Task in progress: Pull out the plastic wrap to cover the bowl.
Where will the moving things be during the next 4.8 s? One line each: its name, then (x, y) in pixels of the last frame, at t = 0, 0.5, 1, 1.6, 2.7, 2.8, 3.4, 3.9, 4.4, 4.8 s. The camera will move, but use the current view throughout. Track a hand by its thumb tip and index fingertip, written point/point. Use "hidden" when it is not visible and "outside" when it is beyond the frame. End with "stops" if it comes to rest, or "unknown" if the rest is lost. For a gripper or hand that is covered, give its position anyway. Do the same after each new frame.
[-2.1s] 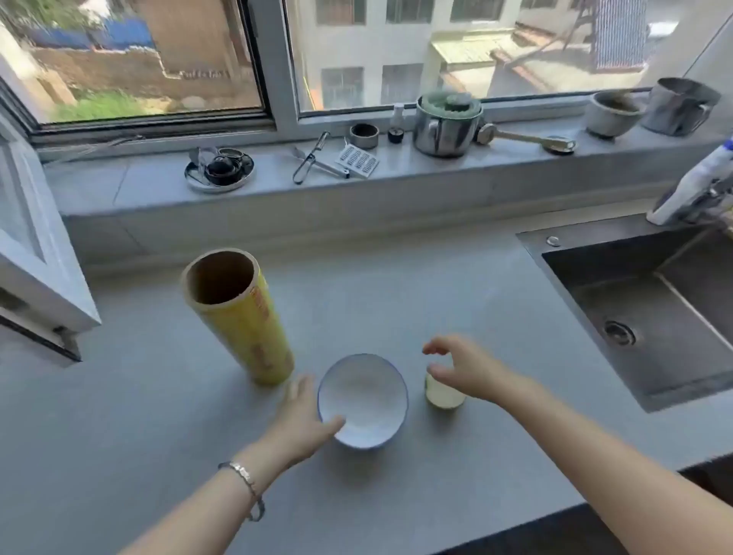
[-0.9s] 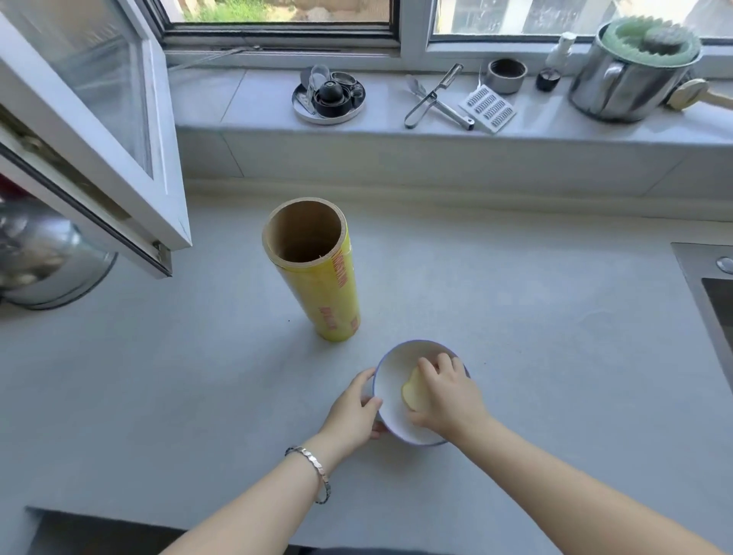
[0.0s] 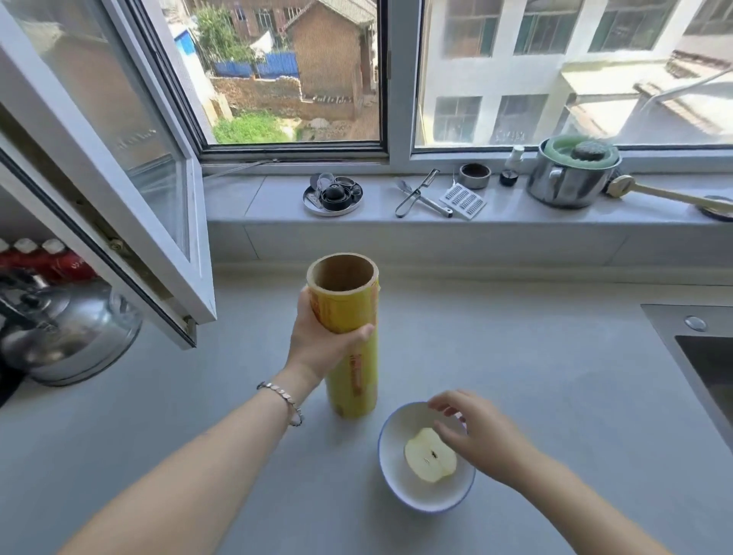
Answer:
yellow plastic wrap roll: (347, 338) (380, 445) (384, 470) (371, 460) (374, 465) (380, 462) (397, 445) (389, 425) (392, 418) (392, 404)
left hand: (373, 329)/(333, 289) (397, 377)/(385, 331) (411, 399)/(387, 346) (389, 373)/(375, 347) (415, 381)/(365, 338) (417, 374)/(364, 337) (420, 356)/(394, 354) (400, 367)/(415, 381) (406, 366)/(412, 373) (403, 352)/(393, 355)
right hand: (432, 419)/(422, 401) (400, 325)/(412, 313) (426, 356)/(432, 366) (445, 366)/(454, 368) (411, 398)/(413, 423) (420, 381)/(421, 413) (428, 375)/(435, 412) (421, 411)/(430, 424) (423, 429)/(428, 440) (430, 412)/(442, 436)

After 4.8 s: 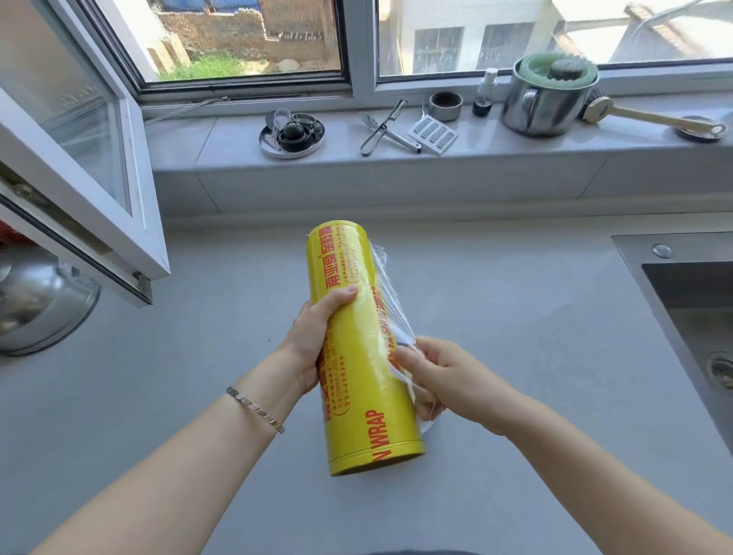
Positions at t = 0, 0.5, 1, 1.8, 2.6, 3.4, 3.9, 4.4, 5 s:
yellow plastic wrap roll: (359, 346) (369, 334) (391, 374) (382, 386) (382, 386) (343, 390) (325, 393) (319, 397) (322, 404)
clear plastic wrap sheet: (397, 320) (417, 307) (448, 407) (408, 416) (414, 412) (398, 388) (390, 391) (395, 392) (415, 389)
left hand: (361, 291)/(358, 298) (358, 303)/(385, 305) (429, 346)/(382, 317) (425, 372)/(390, 326) (423, 362)/(379, 324) (377, 367)/(322, 344) (358, 366)/(304, 360) (345, 378)/(305, 359) (351, 383)/(298, 342)
right hand: (389, 348)/(401, 369) (445, 313)/(457, 345) (484, 388)/(496, 418) (420, 360)/(416, 353) (439, 368)/(429, 382) (422, 379)/(423, 372) (424, 375)/(421, 366) (437, 371)/(435, 363) (462, 367)/(459, 359)

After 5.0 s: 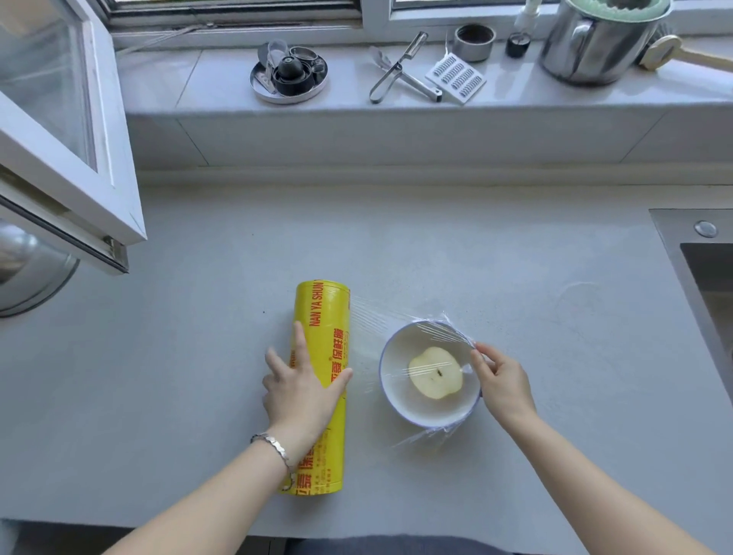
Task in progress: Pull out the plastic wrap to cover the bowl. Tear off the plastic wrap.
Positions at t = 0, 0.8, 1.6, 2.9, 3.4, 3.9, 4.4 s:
yellow plastic wrap roll: (317, 387) (312, 385) (310, 388) (308, 388) (303, 390) (300, 391) (296, 390)
clear plastic wrap sheet: (418, 372) (409, 376) (401, 372) (396, 375) (393, 373) (386, 381) (376, 385)
left hand: (349, 366)/(292, 319) (357, 293)/(355, 301) (345, 296)/(349, 308) (348, 308)/(299, 271) (339, 303)/(299, 273) (334, 311)/(296, 275) (326, 307)/(284, 279)
right hand: (471, 352)/(468, 342) (362, 300)/(368, 319) (363, 294)/(368, 312) (353, 312)/(358, 319) (344, 312)/(337, 296) (359, 307)/(351, 315) (332, 340)/(340, 351)

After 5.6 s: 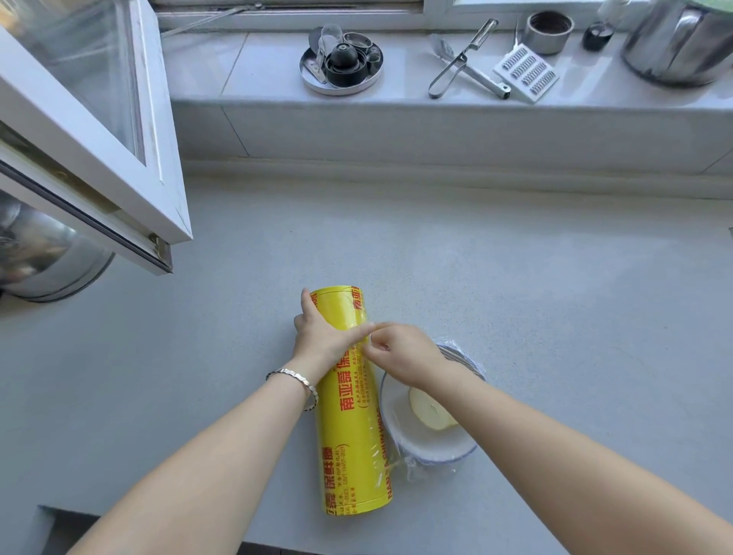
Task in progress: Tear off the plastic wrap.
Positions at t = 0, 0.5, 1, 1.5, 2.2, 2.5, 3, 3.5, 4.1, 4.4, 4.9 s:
yellow plastic wrap roll: (347, 398) (344, 398) (344, 397) (341, 396) (338, 394) (309, 376) (300, 354) (274, 342) (280, 313) (281, 293) (302, 321)
clear plastic wrap sheet: (426, 406) (427, 401) (422, 404) (422, 412) (420, 411) (404, 416) (410, 417) (415, 421) stops
left hand: (374, 324)/(304, 286) (362, 324)/(301, 287) (361, 323)/(302, 287) (367, 335)/(305, 314) (352, 345)/(309, 325) (313, 326)/(283, 319) (327, 308)/(266, 276) (294, 295)/(221, 277) (296, 266)/(218, 254) (300, 248)/(219, 233) (318, 263)/(251, 257)
right hand: (369, 342)/(391, 357) (373, 340)/(367, 341) (384, 359)/(374, 379) (351, 382)/(366, 384) (382, 365)/(385, 375) (394, 368)/(388, 378) (328, 386)/(342, 401) (354, 404)/(363, 403) (342, 398)/(347, 402) (355, 438)/(361, 442) (311, 384)/(349, 325)

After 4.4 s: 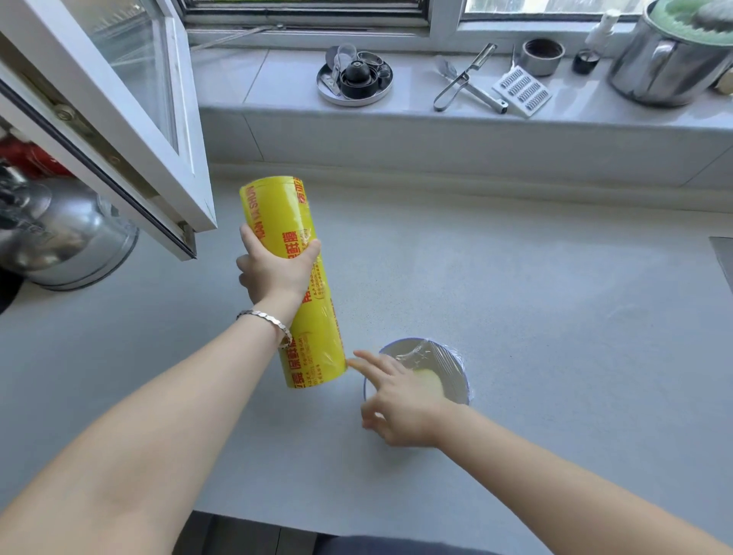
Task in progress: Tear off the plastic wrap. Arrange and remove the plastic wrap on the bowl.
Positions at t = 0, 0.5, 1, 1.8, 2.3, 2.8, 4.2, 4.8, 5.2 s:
yellow plastic wrap roll: (294, 281) (314, 308) (365, 338) (309, 252) stops
clear plastic wrap sheet: (419, 387) (419, 387) (419, 387) (419, 387) (438, 419) (444, 428) (450, 397) (444, 394) (450, 402)
left hand: (315, 239)/(241, 223) (332, 252)/(269, 246) (370, 262)/(353, 266) (350, 266)/(275, 239) (414, 384)/(404, 359) (409, 382)/(410, 385) (381, 330)/(389, 341) (388, 336)/(389, 346) (400, 355)/(383, 329)
right hand: (361, 417)/(366, 422) (325, 357)/(358, 310) (380, 239)/(369, 270) (452, 346)/(445, 337) (469, 395)/(470, 417) (449, 393)/(460, 394) (472, 345)/(477, 361) (462, 343)/(466, 362) (474, 357)/(475, 386)

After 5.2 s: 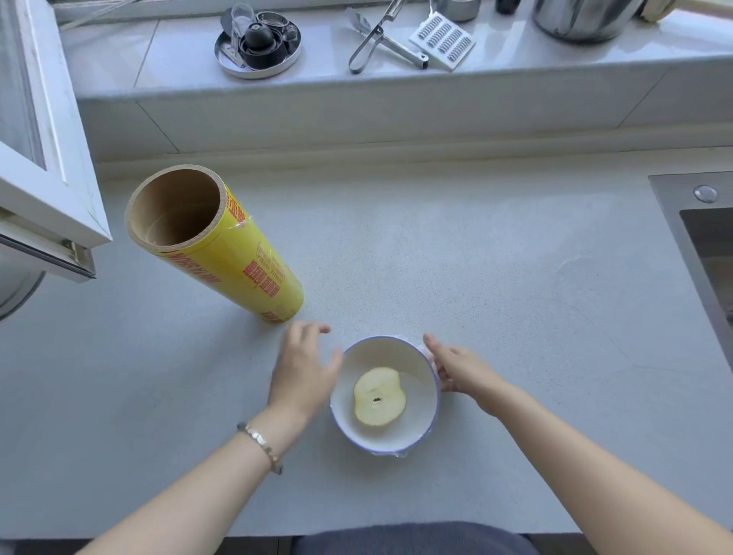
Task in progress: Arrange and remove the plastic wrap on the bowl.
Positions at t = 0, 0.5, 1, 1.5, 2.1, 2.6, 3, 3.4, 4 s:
apple half: (379, 397) (379, 397) (379, 397) (389, 383) (393, 388) (393, 388) (380, 373) stops
white bowl with blue rim: (385, 395) (385, 395) (385, 395) (381, 383) (380, 382) (380, 382) (368, 375) stops
clear plastic wrap sheet: (386, 394) (389, 393) (395, 387) (384, 381) (389, 380) (385, 378) (372, 371) stops
left hand: (344, 347)/(325, 322) (422, 448)/(385, 329) (426, 449)/(384, 340) (435, 401)/(353, 328) (414, 434)/(389, 320) (421, 424)/(380, 317) (420, 399)/(342, 314) (396, 429)/(379, 316) (398, 430)/(381, 319)
right hand: (422, 335)/(425, 365) (430, 343)/(434, 357) (445, 330)/(445, 340) (430, 343)/(418, 364) (452, 332)/(448, 345) (438, 333)/(439, 349) (419, 344)/(402, 370) (410, 338)/(400, 350) (437, 321)/(431, 329)

